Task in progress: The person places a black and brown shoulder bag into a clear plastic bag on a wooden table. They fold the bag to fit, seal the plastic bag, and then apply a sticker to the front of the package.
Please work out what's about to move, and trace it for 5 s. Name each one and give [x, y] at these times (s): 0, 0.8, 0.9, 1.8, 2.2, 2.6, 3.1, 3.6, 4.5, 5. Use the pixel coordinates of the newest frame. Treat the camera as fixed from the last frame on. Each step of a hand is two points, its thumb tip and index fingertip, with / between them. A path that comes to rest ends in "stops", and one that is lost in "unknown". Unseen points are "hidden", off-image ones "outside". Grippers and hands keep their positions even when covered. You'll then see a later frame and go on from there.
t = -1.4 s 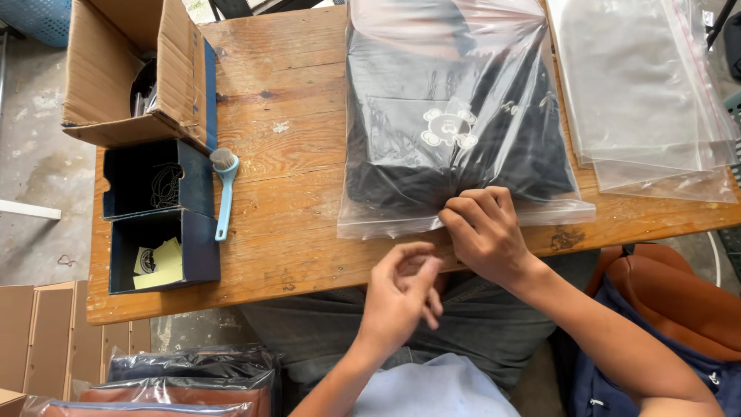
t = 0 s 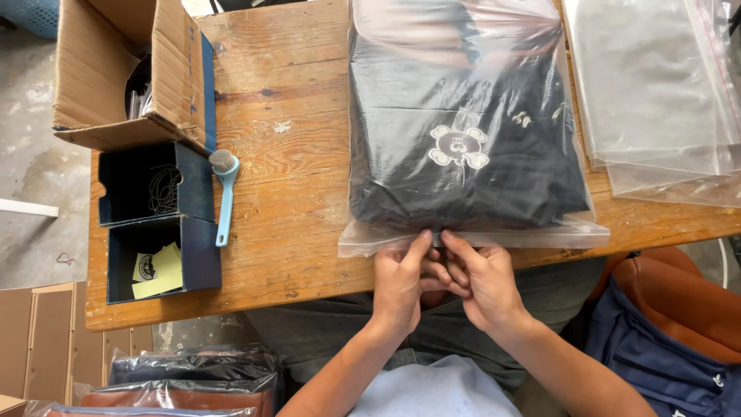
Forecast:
black and brown shoulder bag in clear plastic bag: [465, 114] [468, 113] [466, 112] [458, 121] [459, 123] [464, 127] [466, 131] [466, 126] [487, 154] [434, 172]
left hand: [432, 233]/[438, 255] [408, 234]/[417, 256] [405, 233]/[413, 259] [362, 235]/[368, 252] [357, 244]/[365, 268] [355, 250]/[360, 271] [339, 246]/[350, 268] [364, 240]/[368, 255] [379, 281]/[396, 256] outside/[121, 364]
right hand: [446, 234]/[451, 260] [431, 228]/[439, 254] [430, 230]/[439, 252] [428, 238]/[437, 257] [432, 248]/[449, 277] [435, 254]/[461, 288] [492, 232]/[460, 244] [578, 218]/[531, 237] [519, 213]/[521, 206] [646, 267]/[607, 136]

